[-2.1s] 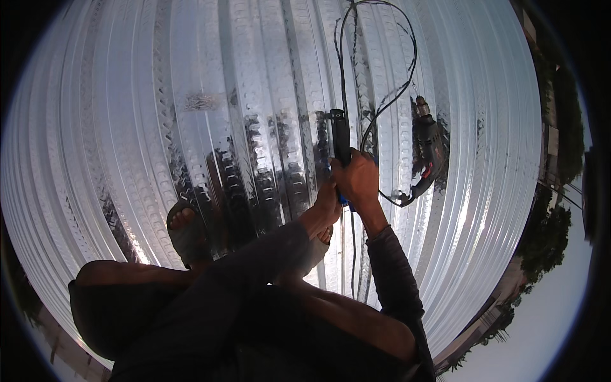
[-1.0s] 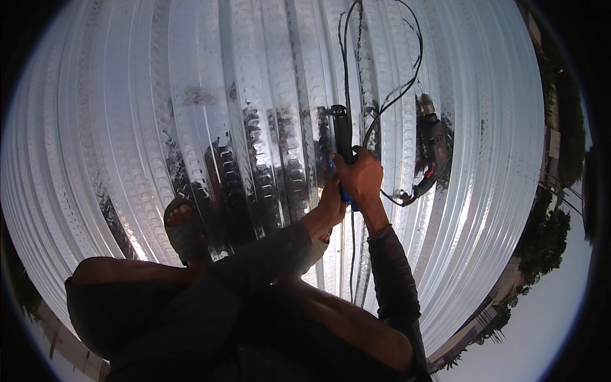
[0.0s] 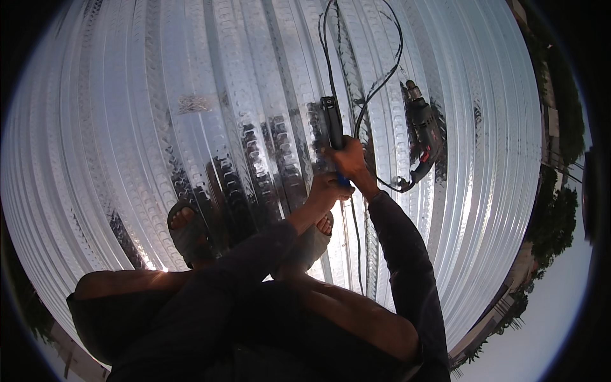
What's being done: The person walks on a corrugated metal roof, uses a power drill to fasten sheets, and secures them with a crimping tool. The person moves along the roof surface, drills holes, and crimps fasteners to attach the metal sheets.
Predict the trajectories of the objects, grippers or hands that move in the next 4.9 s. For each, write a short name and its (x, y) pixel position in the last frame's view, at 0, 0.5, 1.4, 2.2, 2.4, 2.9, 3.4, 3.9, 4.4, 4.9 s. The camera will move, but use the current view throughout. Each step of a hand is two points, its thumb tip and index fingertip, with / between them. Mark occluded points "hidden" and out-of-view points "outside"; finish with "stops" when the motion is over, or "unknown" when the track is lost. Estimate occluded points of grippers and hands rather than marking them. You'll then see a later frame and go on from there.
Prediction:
blue-handled hand riveter: (334, 129) (373, 112) (342, 31) (267, 6) (222, 5) outside outside stops
black corded power drill: (425, 127) (425, 127) (425, 127) (425, 127) (408, 113) (424, 127) (455, 75) outside outside outside
left hand: (351, 188)/(348, 178) (359, 146)/(363, 150) (343, 34)/(344, 54) (252, 2)/(243, 12) (224, 4)/(215, 11) outside outside outside outside outside
right hand: (321, 148)/(329, 148) (397, 137)/(393, 140) (432, 37)/(421, 58) (428, 164)/(441, 175) (416, 165)/(416, 171) (422, 171)/(417, 180) (464, 100)/(463, 113) outside outside outside

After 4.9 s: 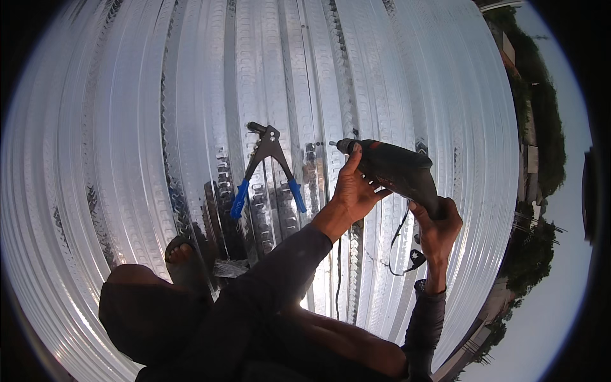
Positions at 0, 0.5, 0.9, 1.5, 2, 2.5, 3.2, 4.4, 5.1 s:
black corded power drill: (398, 170) (369, 155) (353, 151) (358, 148) (358, 146) (358, 146) (366, 156) (424, 166) (428, 154)
left hand: (351, 145)/(373, 151) (337, 139)/(350, 136) (316, 132)/(346, 131) (330, 131)/(349, 133) (327, 130)/(346, 130) (327, 130)/(347, 131) (333, 135)/(353, 139) (310, 146)/(311, 133) (302, 147)/(304, 140)
right hand: (410, 204)/(425, 202) (385, 187)/(405, 181) (362, 179)/(377, 167) (369, 188)/(375, 192) (367, 189)/(373, 191) (368, 188)/(375, 192) (377, 199)/(384, 201) (428, 197)/(415, 196) (435, 180)/(425, 171)

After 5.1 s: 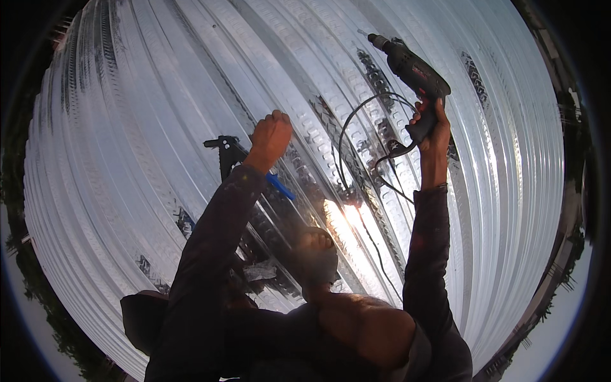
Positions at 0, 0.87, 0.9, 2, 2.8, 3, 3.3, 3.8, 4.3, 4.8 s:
black corded power drill: (417, 73) (402, 90) stops
small metal rivet: hidden hidden hidden hidden hidden hidden (264, 191) (294, 123) (286, 121) hidden
left hand: (279, 132)/(277, 124) (288, 123)/(281, 121) (290, 120)/(286, 120) (240, 265)/(242, 260) (259, 235)/(269, 233) (262, 223)/(271, 216) (262, 207)/(264, 180) (254, 182)/(255, 166) (252, 191)/(254, 184) (236, 189)/(228, 178)
right hand: (440, 100)/(425, 95) (427, 119)/(413, 111) (425, 118)/(413, 110) (272, 273)/(270, 268) (275, 236)/(276, 227) (272, 225)/(271, 218) (269, 216)/(268, 209) (297, 128)/(298, 122) (286, 130)/(291, 123) (268, 173)/(272, 162)

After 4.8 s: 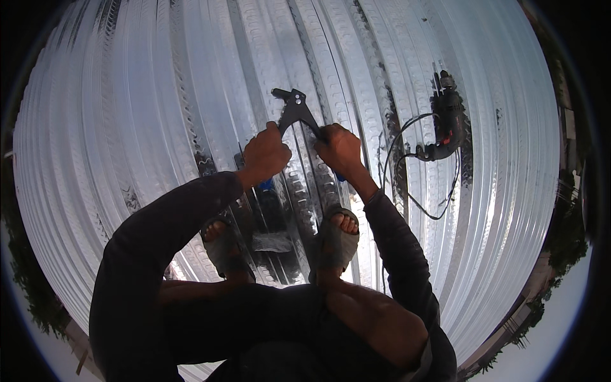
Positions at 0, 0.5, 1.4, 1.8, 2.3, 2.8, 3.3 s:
blue-handled hand riveter: (296, 113) (390, 133) (369, 118) stops
left hand: (282, 149)/(274, 136) (355, 119)/(360, 124) (351, 101)/(359, 101) (348, 102)/(356, 101) stops
right hand: (321, 144)/(327, 135) (396, 144)/(394, 128) (378, 128)/(373, 111) (378, 127)/(372, 116) (379, 128)/(373, 112) (381, 126)/(375, 111) (384, 128)/(379, 112)

